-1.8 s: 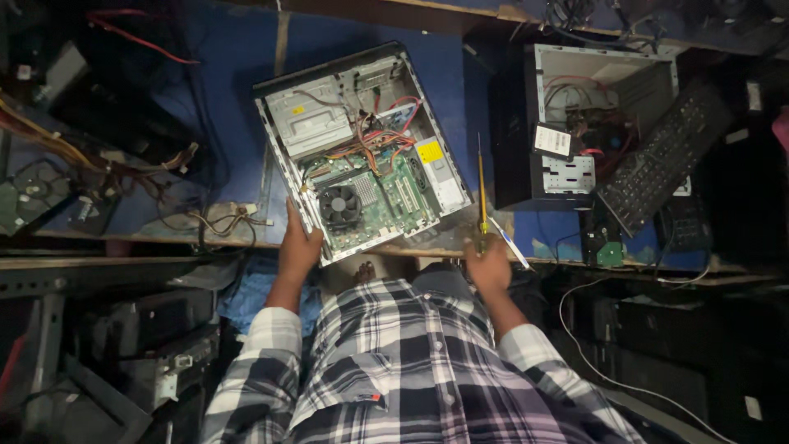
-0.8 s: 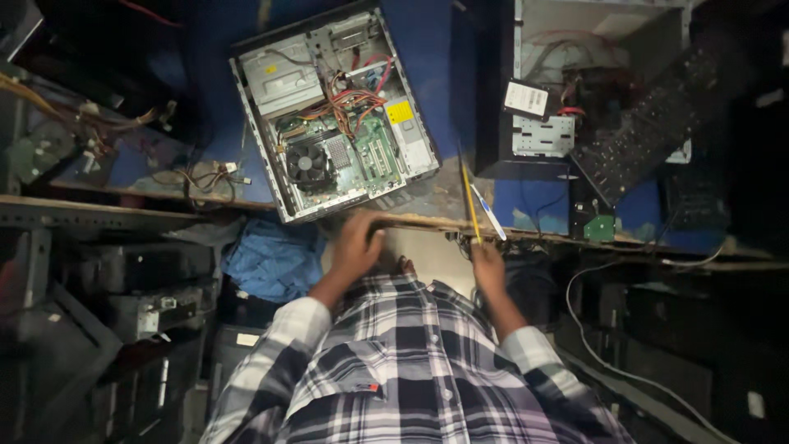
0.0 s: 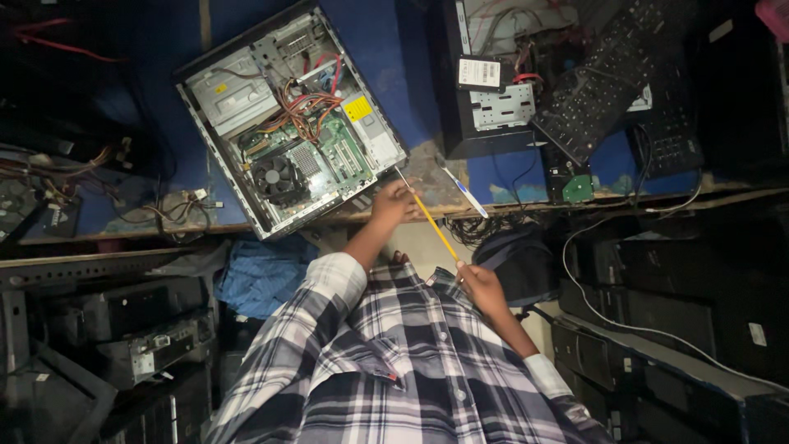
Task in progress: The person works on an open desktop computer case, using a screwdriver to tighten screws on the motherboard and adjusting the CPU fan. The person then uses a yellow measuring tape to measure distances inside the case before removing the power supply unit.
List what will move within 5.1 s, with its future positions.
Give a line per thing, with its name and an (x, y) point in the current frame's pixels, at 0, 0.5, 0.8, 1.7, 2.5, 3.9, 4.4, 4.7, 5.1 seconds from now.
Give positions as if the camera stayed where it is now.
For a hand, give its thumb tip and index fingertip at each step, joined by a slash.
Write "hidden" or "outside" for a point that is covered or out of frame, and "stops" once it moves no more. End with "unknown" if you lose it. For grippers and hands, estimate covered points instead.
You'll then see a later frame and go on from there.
left hand: (413, 192)/(414, 183) (411, 192)/(412, 183) (411, 191)/(413, 183) (384, 192)/(380, 179) (362, 214)/(349, 193) (409, 190)/(411, 188) (414, 189)/(414, 191) stops
right hand: (462, 266)/(459, 283) (460, 265)/(457, 282) (459, 264)/(456, 282) (466, 258)/(463, 279) (461, 260)/(459, 282) (451, 271)/(465, 268) (475, 265)/(456, 275) (468, 268)/(464, 278) (465, 270)/(472, 261)

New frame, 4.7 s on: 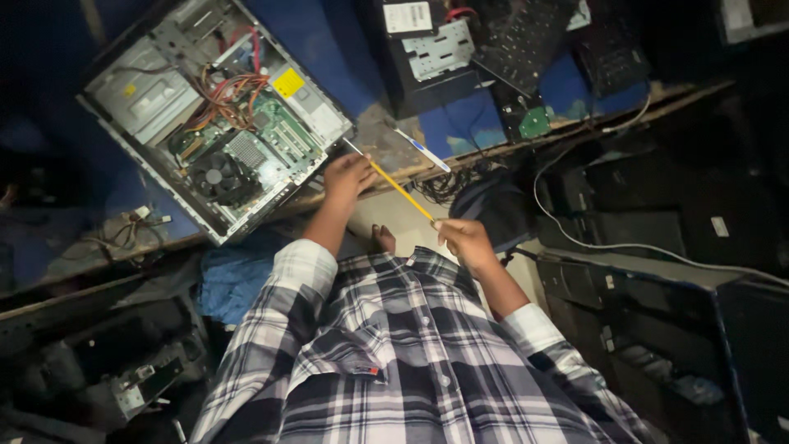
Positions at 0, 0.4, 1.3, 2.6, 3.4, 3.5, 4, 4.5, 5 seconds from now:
long yellow screwdriver: (404, 195) (406, 198) (405, 206) (402, 197) (406, 200) (403, 201) (403, 210) (401, 214) (379, 221)
left hand: (367, 158)/(366, 159) (367, 159)/(367, 160) (362, 159)/(363, 157) (364, 154)/(363, 154) (364, 157)/(364, 152) (362, 157)/(363, 151) (346, 149)/(350, 145) (347, 147)/(349, 147) (383, 172)/(387, 175)
right hand: (437, 225)/(435, 236) (432, 229)/(438, 217) (446, 229)/(428, 248) (431, 235)/(438, 228) (436, 237)/(445, 231) (435, 242)/(440, 234) (433, 247)/(435, 241) (434, 254)/(436, 243) (413, 202)/(412, 196)

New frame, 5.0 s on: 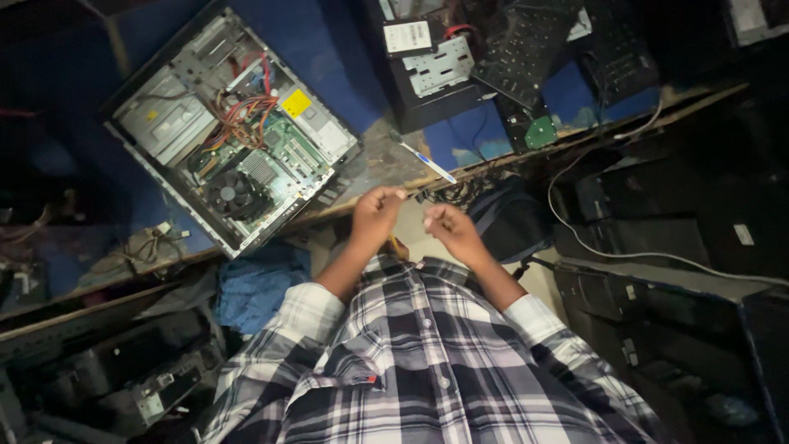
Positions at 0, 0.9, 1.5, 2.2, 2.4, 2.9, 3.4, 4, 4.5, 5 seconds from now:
long yellow screwdriver: (394, 243) (382, 231) (373, 222) (412, 228) (414, 236) stops
left hand: (399, 196)/(403, 199) (393, 206)/(398, 203) (343, 207)/(344, 185) (383, 205)/(384, 196) (382, 204)/(385, 199) (381, 205)/(384, 199) (382, 206)/(384, 202) stops
right hand: (428, 224)/(427, 218) (432, 166)/(431, 168) (419, 206)/(418, 192) (439, 269)/(436, 264) (439, 272)/(430, 259) (439, 274)/(429, 261) (442, 274)/(430, 262) (440, 272)/(430, 261) (448, 260)/(441, 281) (446, 263)/(447, 281)

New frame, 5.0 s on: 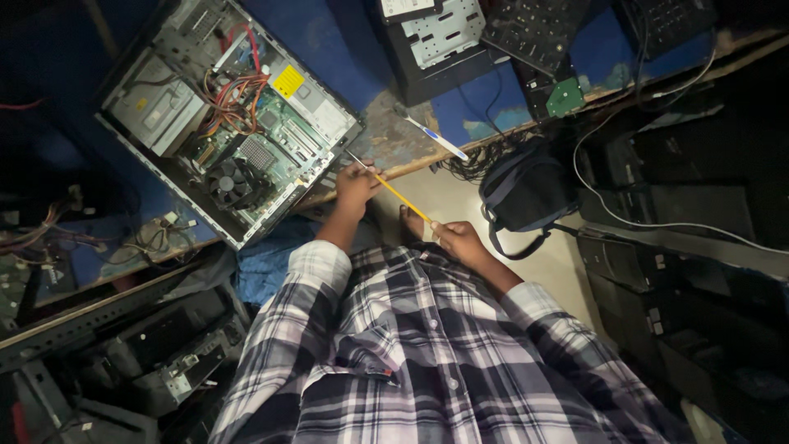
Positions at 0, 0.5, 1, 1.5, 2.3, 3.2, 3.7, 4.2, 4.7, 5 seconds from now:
left hand: (372, 170)/(373, 161) (377, 167)/(374, 170) (375, 169)/(373, 170) (372, 173)/(369, 164) (359, 159)/(353, 156) (350, 149)/(356, 147) (352, 149)/(355, 147) (353, 147)/(360, 142) (378, 148)/(384, 145) (385, 161)/(391, 159)
right hand: (435, 225)/(436, 243) (427, 228)/(438, 224) (426, 241)/(435, 241) (436, 238)/(431, 247) (431, 253)/(430, 249) (437, 245)/(445, 239) (440, 247)/(445, 242) (444, 250)/(448, 243) (432, 241)/(433, 226) (402, 175)/(402, 153)

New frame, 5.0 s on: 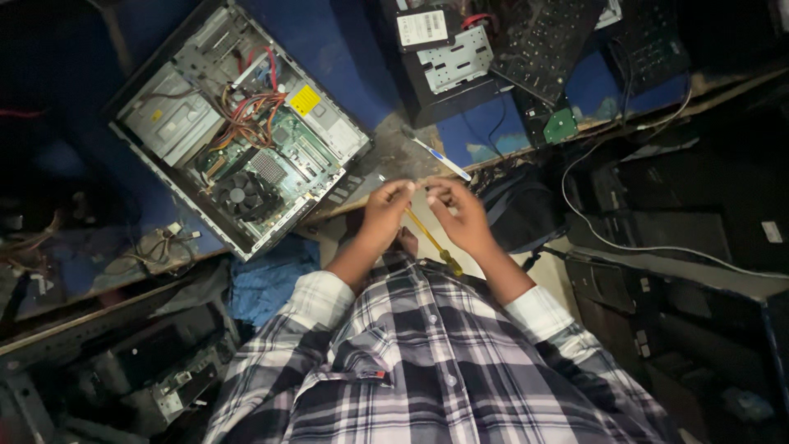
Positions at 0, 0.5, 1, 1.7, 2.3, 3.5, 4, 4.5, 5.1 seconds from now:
long yellow screwdriver: (424, 229) (406, 226) (411, 226) (416, 224) (429, 217) (433, 220) (433, 221) (433, 219) (434, 214)
left hand: (411, 190)/(416, 188) (404, 199)/(412, 189) (379, 207)/(385, 187) (379, 196)/(383, 187) (403, 189)/(404, 179) stops
right hand: (430, 203)/(431, 183) (429, 173)/(427, 172) (453, 123)/(458, 121) (441, 248)/(448, 255) (460, 253)/(454, 265) (465, 250)/(457, 263) (472, 247)/(454, 260) (468, 245)/(455, 260) (467, 246)/(466, 242)

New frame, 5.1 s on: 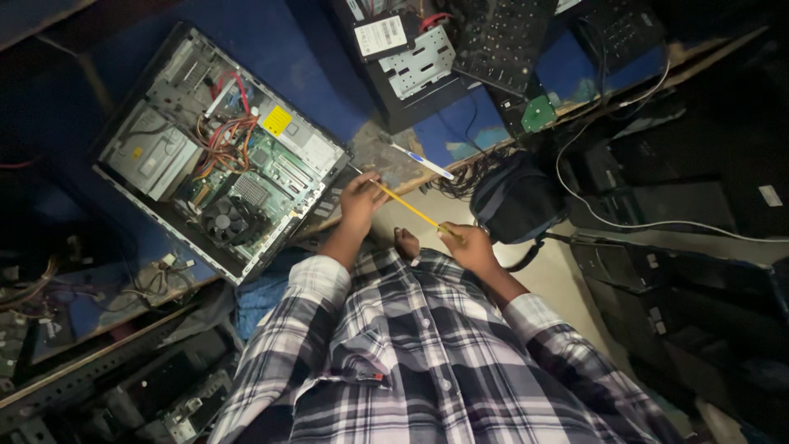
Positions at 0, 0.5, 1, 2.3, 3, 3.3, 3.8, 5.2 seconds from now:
long yellow screwdriver: (407, 206) (404, 207) (405, 208) (410, 214) (409, 214) (412, 213) (415, 209) (352, 218)
left hand: (376, 182)/(373, 173) (385, 185)/(378, 180) (387, 184)/(384, 183) (387, 189)/(381, 173) (379, 176)/(376, 169) (365, 170)/(363, 163) (364, 164)/(364, 158) (352, 191)/(364, 192)
right hand: (441, 233)/(441, 230) (438, 236)/(439, 228) (436, 248)/(443, 248) (449, 241)/(441, 249) (443, 254)/(444, 251) (440, 252)/(446, 253) (453, 249)/(455, 239) (365, 192)/(356, 176)

